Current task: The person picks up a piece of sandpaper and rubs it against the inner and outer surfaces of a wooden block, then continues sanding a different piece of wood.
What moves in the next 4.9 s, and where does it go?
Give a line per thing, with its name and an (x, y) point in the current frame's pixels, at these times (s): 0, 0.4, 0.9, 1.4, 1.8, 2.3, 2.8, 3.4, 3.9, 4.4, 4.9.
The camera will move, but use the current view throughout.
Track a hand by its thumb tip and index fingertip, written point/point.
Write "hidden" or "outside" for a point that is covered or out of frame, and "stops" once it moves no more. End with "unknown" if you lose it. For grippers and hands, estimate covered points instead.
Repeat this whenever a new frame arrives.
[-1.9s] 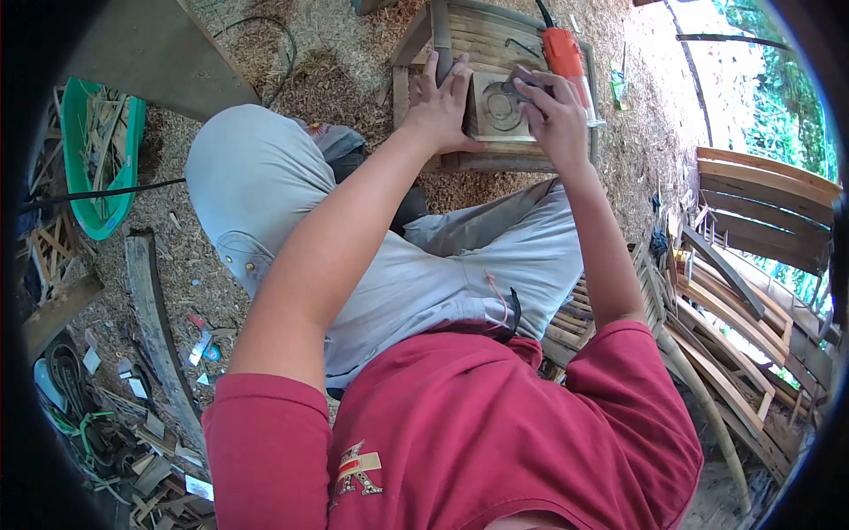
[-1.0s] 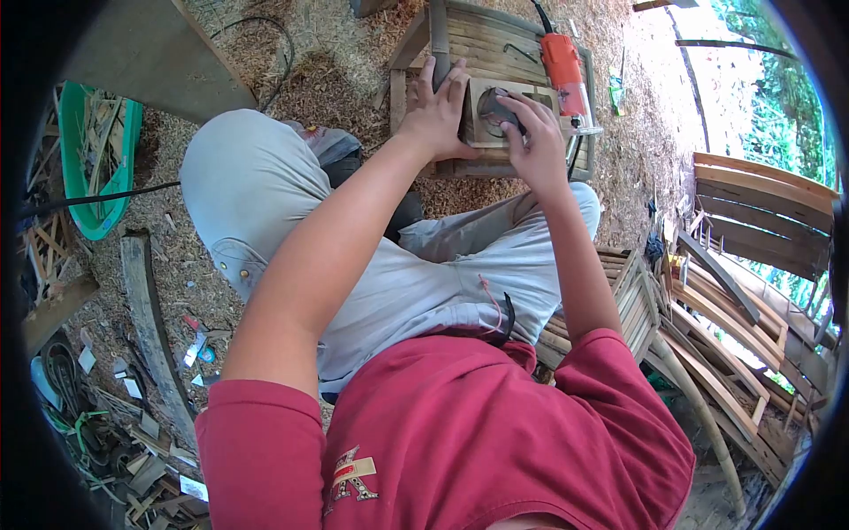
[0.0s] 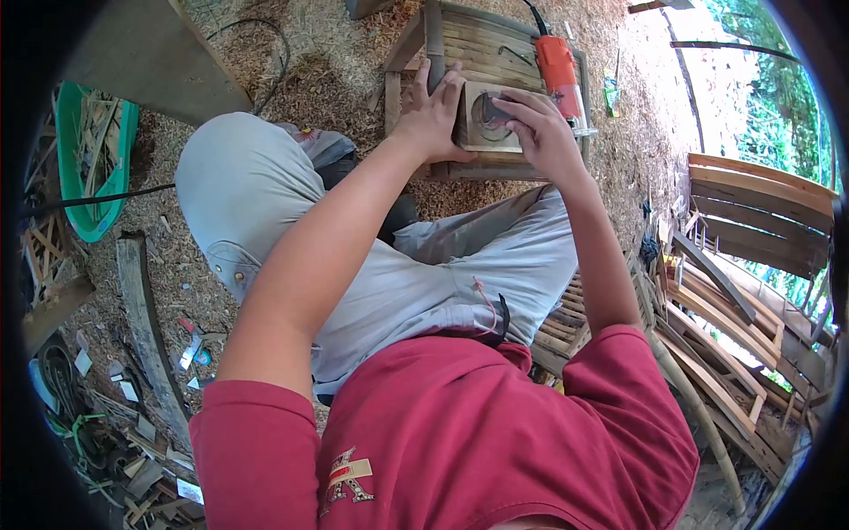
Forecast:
folded dark sandpaper: (495, 107) (487, 114) (489, 114) (491, 118) (495, 123) (493, 115) (498, 115) (498, 112) (496, 114) (494, 124) (511, 121)
right hand: (515, 122)/(497, 100) (498, 133)/(490, 108) (505, 133)/(493, 108) (518, 129)/(490, 111) (527, 127)/(493, 111) (523, 124)/(490, 109) (526, 121)/(494, 104) (523, 123)/(496, 106) (516, 118)/(490, 104) (518, 132)/(486, 116) (537, 130)/(508, 111)

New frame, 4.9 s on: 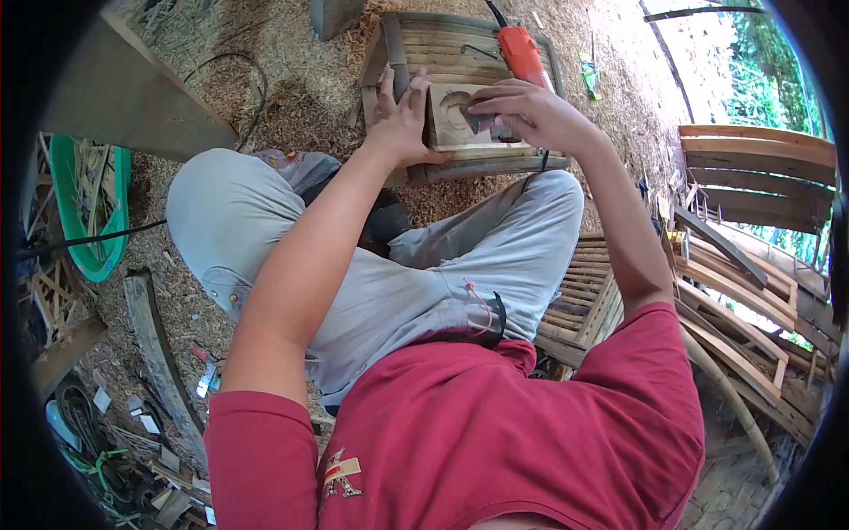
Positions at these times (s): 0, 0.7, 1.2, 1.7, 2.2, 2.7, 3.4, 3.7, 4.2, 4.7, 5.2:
folded dark sandpaper: (478, 117) (486, 101) (474, 125) (468, 114) (467, 111) (512, 106) (480, 133) (477, 128) (471, 119) (460, 123) (464, 114)
right hand: (505, 121)/(472, 107) (497, 118)/(479, 97) (480, 139)/(469, 120) (476, 131)/(465, 114) (470, 132)/(460, 111) (515, 113)/(520, 95) (479, 142)/(491, 127) (470, 129)/(486, 119) (473, 129)/(479, 109) (474, 135)/(463, 112) (473, 128)/(465, 105)

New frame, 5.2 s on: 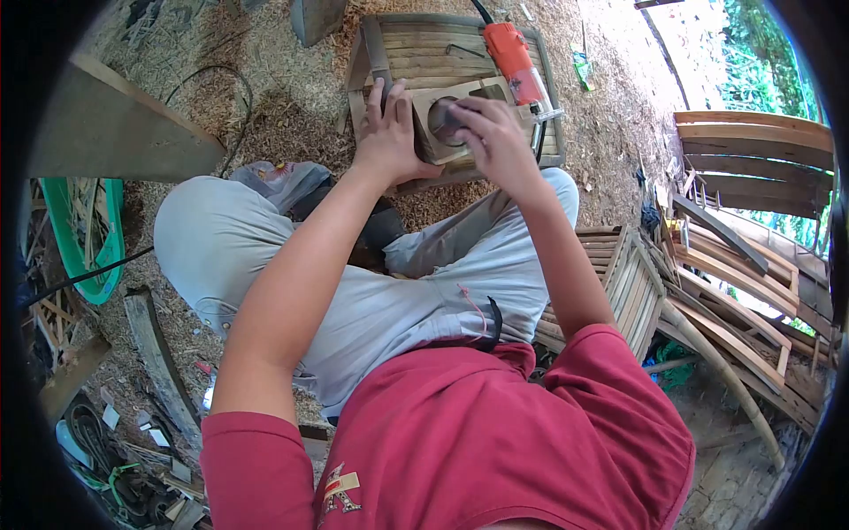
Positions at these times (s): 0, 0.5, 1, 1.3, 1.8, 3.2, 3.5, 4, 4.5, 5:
folded dark sandpaper: (450, 119) (450, 118) (451, 114) (448, 124) (447, 117) (433, 92) (424, 103) (432, 99) (432, 121) (450, 151)
right hand: (460, 134)/(450, 110) (466, 129)/(451, 105) (470, 128)/(449, 109) (468, 131)/(444, 114) (470, 126)/(444, 112) (437, 106)/(440, 86) (426, 102)/(434, 84) (440, 106)/(438, 87) (437, 139)/(437, 118) (460, 162)/(462, 141)

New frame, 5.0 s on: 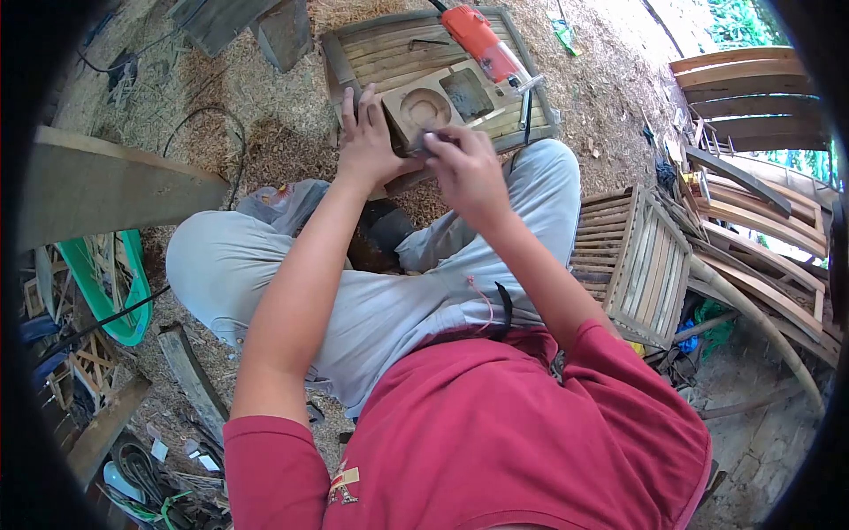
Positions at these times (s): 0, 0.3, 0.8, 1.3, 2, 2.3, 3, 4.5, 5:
folded dark sandpaper: (424, 143) (433, 136) (442, 82) (436, 88) (445, 72) (472, 67) (462, 75) (489, 120) (468, 127)
left hand: (421, 160)/(374, 91) (419, 159)/(374, 91) (419, 160)/(372, 90) (419, 164)/(372, 90) (418, 159)/(372, 85) (440, 168)/(385, 77) (426, 155)/(397, 81) stops
right hand: (438, 151)/(433, 131) (446, 153)/(441, 133) (447, 97)/(446, 81) (447, 103)/(444, 82) (452, 84)/(452, 54) (469, 77)/(476, 57) (457, 81)/(463, 68) (477, 134)/(482, 116) (463, 138)/(468, 122)

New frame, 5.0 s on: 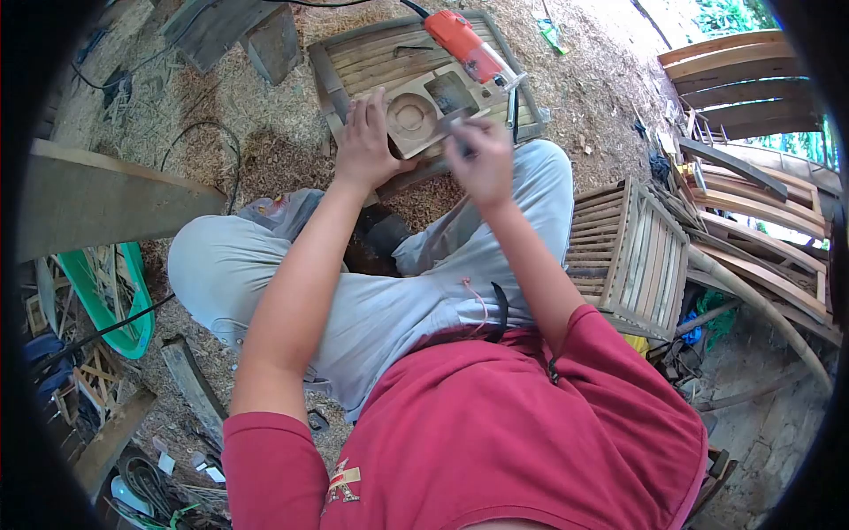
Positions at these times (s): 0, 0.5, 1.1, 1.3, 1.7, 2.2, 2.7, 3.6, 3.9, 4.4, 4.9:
wooden block with round and square recesses: (430, 109) (430, 109) (429, 106) (430, 106) (429, 104) (443, 91) (481, 91) (410, 120) (404, 150) (410, 157) (426, 95)
folded dark sandpaper: (454, 129) (428, 148) (449, 123) (436, 131) (466, 147) (541, 148) (644, 190) (591, 41) (538, 72) (502, 91) (482, 88)
left hand: (420, 160)/(378, 87) (418, 160)/(370, 86) (419, 160)/(369, 87) (418, 161)/(371, 86) (419, 158)/(375, 83) (442, 130)/(449, 38) (475, 129)/(494, 40) (436, 149)/(436, 81) (426, 175)/(419, 109) (425, 179)/(419, 105) (426, 131)/(374, 62)
right hand: (449, 140)/(454, 123) (428, 157)/(428, 137) (444, 133)/(448, 113) (430, 146)/(436, 127) (461, 155)/(468, 136) (534, 158)/(545, 137) (641, 199)/(649, 171) (601, 47)/(588, 32) (543, 80)/(534, 69) (489, 102)/(495, 87) (529, 60)/(530, 51)

